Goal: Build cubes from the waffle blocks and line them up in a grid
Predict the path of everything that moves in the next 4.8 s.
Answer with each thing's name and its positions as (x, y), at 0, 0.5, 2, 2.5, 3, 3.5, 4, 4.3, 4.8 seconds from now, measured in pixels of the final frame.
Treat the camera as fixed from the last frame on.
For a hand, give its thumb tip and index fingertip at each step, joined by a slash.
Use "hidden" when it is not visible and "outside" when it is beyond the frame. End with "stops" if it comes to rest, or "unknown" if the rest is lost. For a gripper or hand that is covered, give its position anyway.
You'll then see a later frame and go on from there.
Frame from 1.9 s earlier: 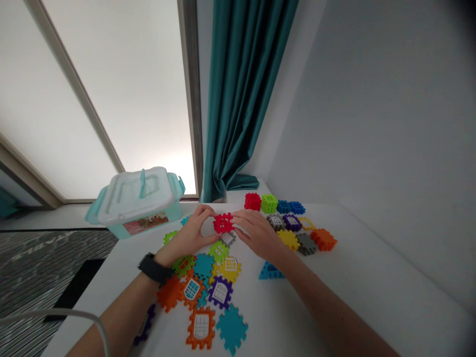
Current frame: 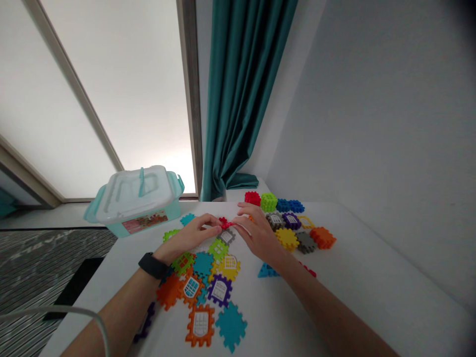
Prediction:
red waffle tile with window holes: (226, 225) (224, 221) (254, 198) stops
left hand: (223, 228)/(222, 230) (221, 232)/(219, 216) (223, 241)/(226, 231) (223, 240)/(226, 230) (223, 240)/(226, 230) (223, 240)/(226, 231) (222, 240)/(226, 231) (219, 237)/(221, 231) (222, 241)/(222, 235)
right hand: (236, 226)/(230, 226) (232, 232)/(228, 219) (260, 207)/(258, 196) (256, 200)/(252, 192) (255, 200)/(253, 193) (255, 202)/(251, 192) (236, 232)/(230, 232) (234, 241)/(230, 240) (236, 244)/(233, 244)

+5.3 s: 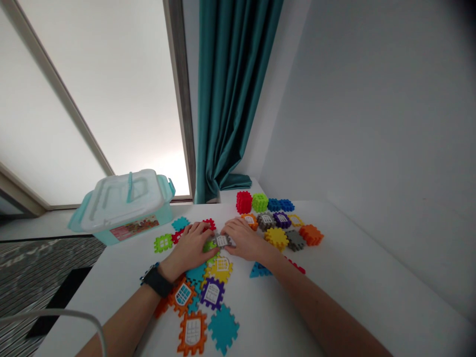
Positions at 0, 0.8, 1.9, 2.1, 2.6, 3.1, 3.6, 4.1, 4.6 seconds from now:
gray waffle tile with white window: (222, 240) (221, 228) (219, 225) (217, 225) (221, 230) (220, 232) (218, 232) (218, 228) (217, 226)
left hand: (217, 249)/(215, 238) (213, 239)/(213, 223) (212, 235)/(212, 220) (211, 234)/(212, 223) (209, 224)/(210, 229) (211, 224)/(211, 231) (210, 223)/(211, 231) (209, 222)/(214, 229) (213, 237)/(210, 225)
right hand: (226, 248)/(222, 240) (228, 237)/(223, 219) (228, 232)/(225, 224) (226, 231)/(223, 231) (227, 223)/(229, 227) (223, 226)/(229, 230) (223, 224)/(227, 230) (225, 225)/(226, 226) (227, 234)/(223, 230)

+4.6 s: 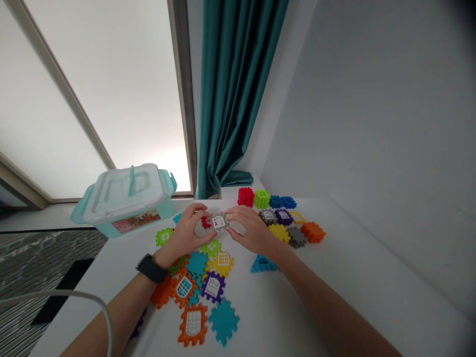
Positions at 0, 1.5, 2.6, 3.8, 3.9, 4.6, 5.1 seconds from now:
gray waffle tile with white window: (219, 221) (254, 222) (269, 213) stops
left hand: (214, 231)/(212, 220) (248, 232)/(246, 216) (243, 231)/(246, 225) (243, 232)/(247, 227) (243, 233)/(247, 227) (232, 232)/(235, 229) (206, 229)/(209, 228)
right hand: (228, 229)/(225, 225) (262, 232)/(255, 220) (276, 220)/(274, 216) (277, 221)/(272, 212) (276, 220)/(271, 212) (254, 235)/(248, 231) (226, 253)/(221, 250)

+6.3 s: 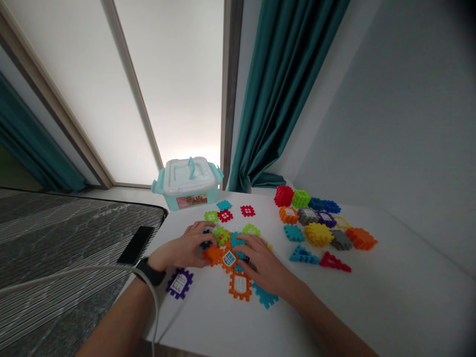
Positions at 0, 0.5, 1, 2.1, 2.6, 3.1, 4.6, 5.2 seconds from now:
solid orange waffle tile: (214, 255) (217, 253) (218, 243) (243, 241) (250, 239) (244, 239) (242, 243) (237, 239)
dark blue waffle tile with window holes: (206, 242) (206, 242) (208, 238) (227, 236) (225, 234) (224, 237) stops
left hand: (206, 263)/(215, 250) (210, 264)/(221, 247) (216, 256)/(218, 237) (227, 247)/(230, 224) (225, 244)/(228, 225) (229, 250)/(232, 225) (233, 250)/(237, 229) (233, 249)/(233, 230)
right hand: (240, 261)/(232, 255) (243, 260)/(232, 254) (245, 258)/(233, 249) (254, 242)/(249, 234) (260, 241)/(254, 231) (255, 241)/(249, 232) (252, 240)/(247, 236) (248, 251)/(244, 231)

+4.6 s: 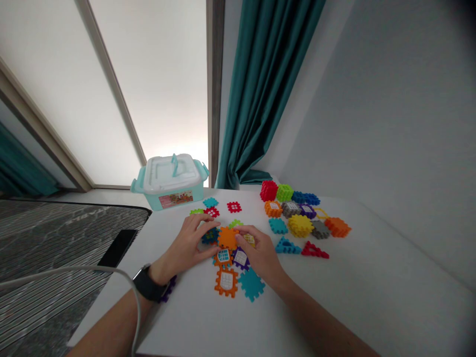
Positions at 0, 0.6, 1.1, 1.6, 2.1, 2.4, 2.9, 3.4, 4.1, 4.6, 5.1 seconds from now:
solid orange waffle tile: (228, 239) (222, 235) (223, 239) (225, 238) (223, 242) (222, 245) (227, 240) (250, 236) (325, 228) (353, 226) (349, 221)
left hand: (218, 247)/(222, 225) (218, 246)/(218, 226) (219, 250)/(219, 229) (216, 245)/(217, 232) (212, 239)/(218, 234) (214, 240)/(221, 235) (221, 253)/(220, 233) (238, 245)/(237, 229) (308, 240)/(302, 225) (326, 239)/(321, 223) (317, 232)/(318, 225)
right hand: (237, 235)/(232, 231) (234, 246)/(229, 226) (230, 252)/(223, 234) (231, 250)/(226, 235) (233, 251)/(224, 234) (230, 256)/(222, 240) (236, 250)/(228, 239) (252, 246)/(243, 234) (319, 242)/(316, 232) (345, 239)/(344, 230) (350, 230)/(345, 225)

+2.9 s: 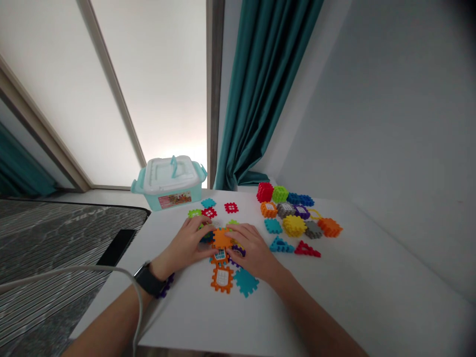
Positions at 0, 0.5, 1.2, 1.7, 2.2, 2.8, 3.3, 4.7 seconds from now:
solid orange waffle tile: (222, 238) (242, 234) (312, 227) (339, 226) (338, 222) (336, 222) (345, 222) (331, 227)
left hand: (217, 251)/(216, 233) (233, 244)/(232, 228) (300, 239)/(295, 225) (318, 239)/(313, 224) (309, 231)/(310, 225) (306, 233)/(310, 226) (305, 236)/(307, 230) (187, 254)/(194, 248)
right hand: (231, 249)/(224, 238) (246, 244)/(238, 233) (310, 241)/(308, 232) (336, 239)/(334, 230) (341, 230)/(337, 226) (339, 231)/(335, 225) (339, 236)/(331, 228) (230, 243)/(222, 243)

